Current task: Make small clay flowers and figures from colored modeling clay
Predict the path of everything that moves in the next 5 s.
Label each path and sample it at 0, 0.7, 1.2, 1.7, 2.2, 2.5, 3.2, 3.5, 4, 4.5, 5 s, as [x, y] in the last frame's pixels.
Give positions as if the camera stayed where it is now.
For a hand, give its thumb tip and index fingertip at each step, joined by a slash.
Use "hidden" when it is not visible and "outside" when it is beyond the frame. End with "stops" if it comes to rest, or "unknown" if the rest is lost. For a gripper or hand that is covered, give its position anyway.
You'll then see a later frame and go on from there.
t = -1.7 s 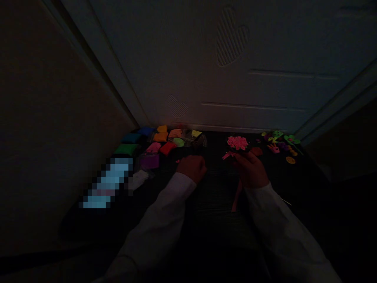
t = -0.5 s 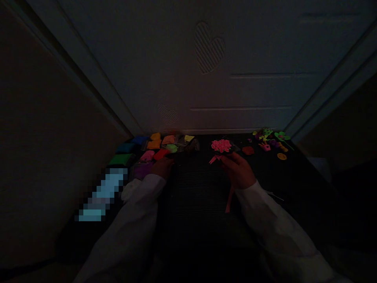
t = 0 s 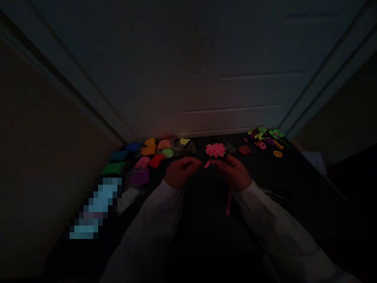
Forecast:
pink clay flower bouquet: [215, 153] [209, 159] [208, 160] [211, 158] [208, 161] [206, 162] [207, 161] [207, 162] [206, 162] [208, 161] [206, 165]
left hand: [198, 162]/[200, 164] [206, 170]/[205, 167] [204, 169]/[202, 171] [201, 165]/[199, 172] [202, 168]/[202, 170] [202, 170]/[202, 171] [203, 169]/[203, 170] [204, 169]/[203, 171] [204, 170]/[203, 171] [195, 162]/[196, 161] [192, 161]/[195, 157]
right hand: [216, 162]/[215, 158] [210, 168]/[208, 160] [209, 168]/[208, 161] [212, 166]/[211, 161] [209, 170]/[208, 166] [208, 170]/[206, 165] [209, 170]/[207, 162] [208, 170]/[207, 163] [208, 170]/[207, 163] [209, 169]/[208, 161] [208, 172]/[205, 165]

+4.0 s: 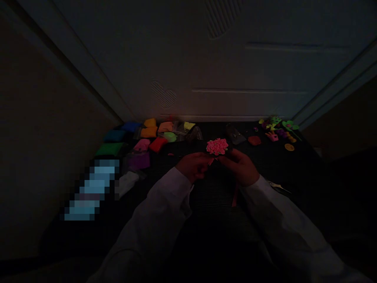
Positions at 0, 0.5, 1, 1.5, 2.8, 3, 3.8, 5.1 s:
pink clay flower bouquet: [217, 149] [219, 149] [217, 153] [215, 158] [213, 160] [213, 160] [213, 173] [221, 151]
left hand: [214, 158]/[211, 159] [204, 149]/[204, 148] [201, 148]/[205, 143] [199, 149]/[203, 147] [202, 159]/[204, 155] [201, 160]/[204, 157] [206, 160]/[206, 156] [209, 157]/[211, 150]
right hand: [219, 159]/[217, 151] [220, 158]/[218, 149] [219, 161]/[216, 153] [217, 167]/[212, 155] [221, 167]/[215, 162] [222, 167]/[216, 162] [221, 175]/[214, 170] [220, 159]/[218, 148]

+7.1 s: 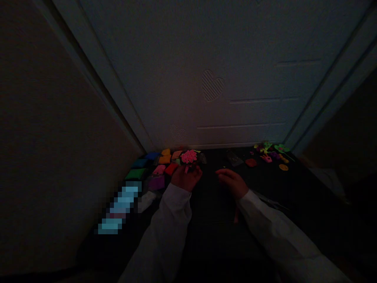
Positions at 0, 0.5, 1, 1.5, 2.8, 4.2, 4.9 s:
pink clay flower bouquet: [188, 160] [195, 158] [210, 167] [203, 164] [211, 165] stops
left hand: [187, 164]/[189, 163] [193, 165]/[197, 165] [210, 174]/[213, 170] [204, 169]/[206, 168] [207, 172]/[209, 165] [203, 166]/[204, 164] [202, 165]/[205, 163]
right hand: [219, 176]/[216, 173] [232, 175]/[229, 171] [216, 179]/[213, 180] [209, 173]/[208, 177] [213, 172]/[212, 171] [215, 172]/[215, 169] [213, 176]/[213, 167]

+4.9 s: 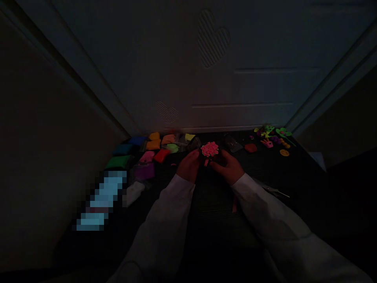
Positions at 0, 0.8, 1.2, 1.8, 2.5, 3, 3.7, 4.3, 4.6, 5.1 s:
pink clay flower bouquet: [210, 152] [209, 153] [208, 153] [202, 151] [201, 151] [203, 154] [205, 151] [208, 156] stops
left hand: [198, 152]/[201, 149] [205, 158]/[205, 148] [205, 159]/[203, 152] [201, 158]/[200, 149] [204, 160]/[201, 148] [206, 161]/[204, 149] [204, 159]/[206, 154] stops
right hand: [211, 164]/[210, 153] [209, 165]/[210, 157] [209, 166]/[209, 157] [213, 162]/[210, 157] [211, 167]/[212, 161] [214, 164]/[214, 161] [218, 156]/[216, 154] [214, 162]/[212, 159] stops

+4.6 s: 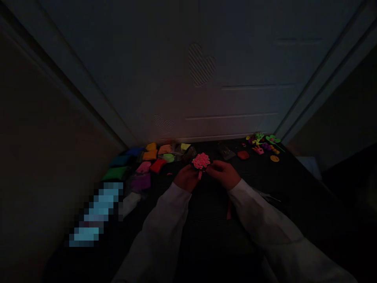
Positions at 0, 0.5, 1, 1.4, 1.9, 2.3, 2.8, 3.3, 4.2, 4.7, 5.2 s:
pink clay flower bouquet: [201, 164] [203, 164] [240, 157] [247, 152] [256, 172] [254, 160] [250, 154] [237, 169] [213, 165] [215, 167] [216, 164]
long pink clay strip: [229, 210] [229, 210] [229, 210] [229, 210] [237, 218] [236, 206] [225, 194] [220, 185] stops
left hand: [200, 170]/[198, 163] [199, 170]/[200, 162] [199, 168]/[202, 163] [222, 195]/[228, 184] [233, 206]/[238, 199] [228, 198]/[230, 196] [219, 186]/[223, 180] [218, 178]/[223, 171] [210, 173]/[209, 168] [210, 174]/[210, 169] [212, 173]/[212, 170]
right hand: [206, 170]/[205, 168] [206, 172]/[204, 167] [244, 163]/[239, 156] [249, 159]/[246, 152] [252, 179]/[253, 174] [249, 168]/[252, 166] [243, 161]/[246, 161] [230, 179]/[230, 170] [217, 173]/[217, 171] [217, 176]/[215, 170] [218, 172]/[215, 163]

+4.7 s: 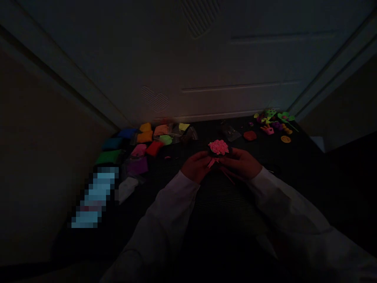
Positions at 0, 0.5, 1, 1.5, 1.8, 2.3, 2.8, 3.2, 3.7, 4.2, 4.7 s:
pink clay flower bouquet: [219, 150] [220, 147] [216, 149] [217, 149] [216, 149] [216, 149] [217, 150] [217, 149] [218, 147] [222, 144] [223, 143]
left hand: [212, 158]/[212, 152] [214, 157]/[214, 154] [214, 159]/[212, 156] [215, 158]/[213, 156] [213, 158]/[212, 158] [215, 160]/[212, 159] [215, 159]/[212, 160] [216, 159]/[213, 159] [216, 160]/[214, 160] [211, 158]/[210, 157] [213, 159]/[214, 156]
right hand: [220, 161]/[218, 154] [222, 156]/[218, 146] [219, 157]/[218, 150] [219, 157]/[218, 151] [220, 157]/[219, 152] [219, 157]/[219, 153] [220, 156]/[218, 152] [220, 156]/[219, 150] [221, 154]/[220, 149] [223, 152]/[222, 146] [224, 151]/[223, 146]

